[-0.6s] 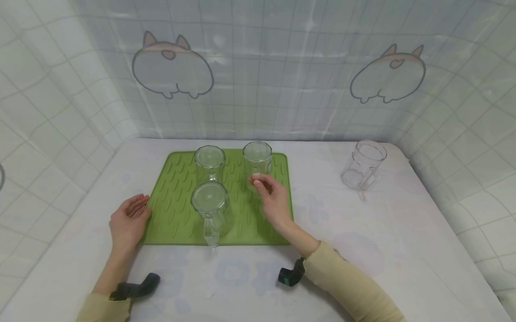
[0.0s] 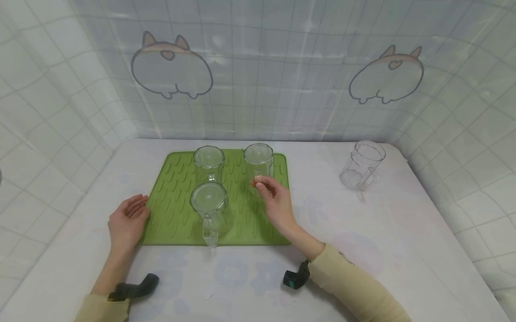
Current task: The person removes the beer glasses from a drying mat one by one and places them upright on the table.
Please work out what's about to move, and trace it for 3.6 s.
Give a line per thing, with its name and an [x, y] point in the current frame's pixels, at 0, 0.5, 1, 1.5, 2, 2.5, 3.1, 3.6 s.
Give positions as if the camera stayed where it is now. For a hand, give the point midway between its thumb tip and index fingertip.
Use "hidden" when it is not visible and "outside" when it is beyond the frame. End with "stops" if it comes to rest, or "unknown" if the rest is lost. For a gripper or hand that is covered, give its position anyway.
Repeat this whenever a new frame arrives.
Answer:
clear glass beer mug: [259, 166] [265, 168] [270, 170] [276, 173] [283, 175] [285, 176] stops
left hand: [134, 202] [134, 202] [134, 202] [134, 202] [134, 202] [133, 199] [138, 196] [154, 184]
right hand: [247, 182] [252, 184] [258, 187] [265, 191] [271, 196] [272, 198] stops

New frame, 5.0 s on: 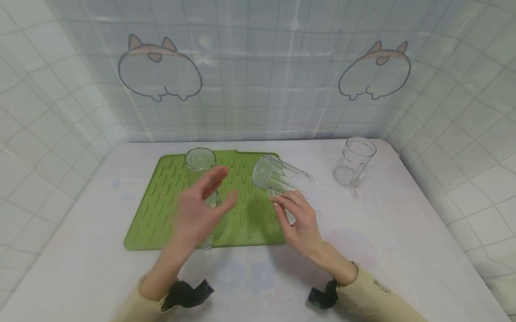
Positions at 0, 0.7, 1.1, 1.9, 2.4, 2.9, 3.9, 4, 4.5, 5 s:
clear glass beer mug: hidden [278, 181] [275, 183] [273, 188] [270, 185] [268, 182] [261, 176] [259, 176] [257, 172] [259, 171]

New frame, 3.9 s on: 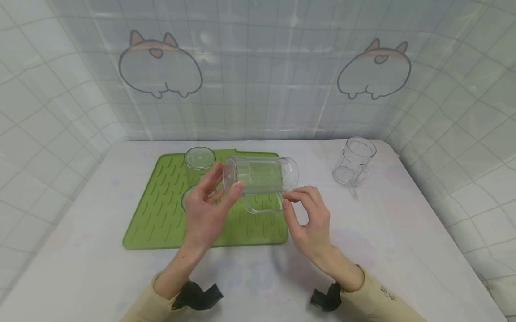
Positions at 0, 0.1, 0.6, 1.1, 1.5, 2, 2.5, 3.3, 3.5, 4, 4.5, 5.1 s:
clear glass beer mug: [260, 175] [259, 175] [257, 171] [259, 170] [262, 167] [268, 165] [273, 169] [277, 176] [277, 177] [278, 178] [278, 176] [282, 169]
left hand: [222, 174] [221, 174] [218, 172] [219, 171] [224, 171] [232, 176] [246, 186] [256, 196] [258, 198] [257, 199] [254, 197] [236, 184]
right hand: [279, 199] [279, 199] [275, 201] [275, 200] [280, 194] [292, 185] [301, 182] [305, 184] [305, 185] [304, 189] [300, 190] [300, 185]

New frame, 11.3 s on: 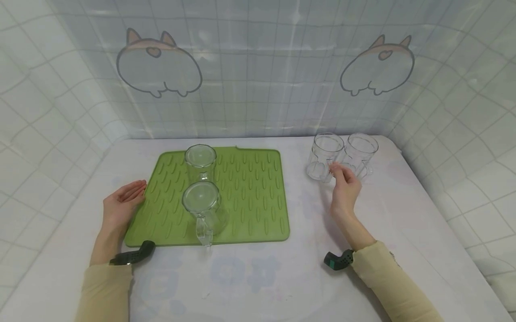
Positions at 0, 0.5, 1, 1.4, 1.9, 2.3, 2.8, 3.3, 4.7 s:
right hand: [328, 165] [336, 162] [324, 164] [305, 171] [282, 184] [257, 203] [214, 226] [190, 236] [187, 233]

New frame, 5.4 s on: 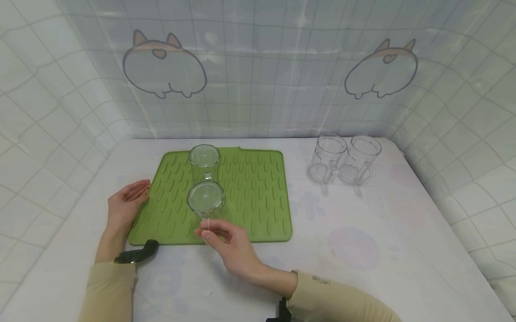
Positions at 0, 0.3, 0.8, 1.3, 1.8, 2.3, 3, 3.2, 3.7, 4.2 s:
clear glass beer mug: [208, 207] [208, 208] [213, 208] [222, 207] [232, 205] [241, 202] [253, 199] [255, 198] [259, 197] [262, 194]
right hand: [191, 233] [193, 233] [196, 232] [204, 232] [215, 230] [226, 227] [240, 225] [241, 225] [244, 224] [248, 220]

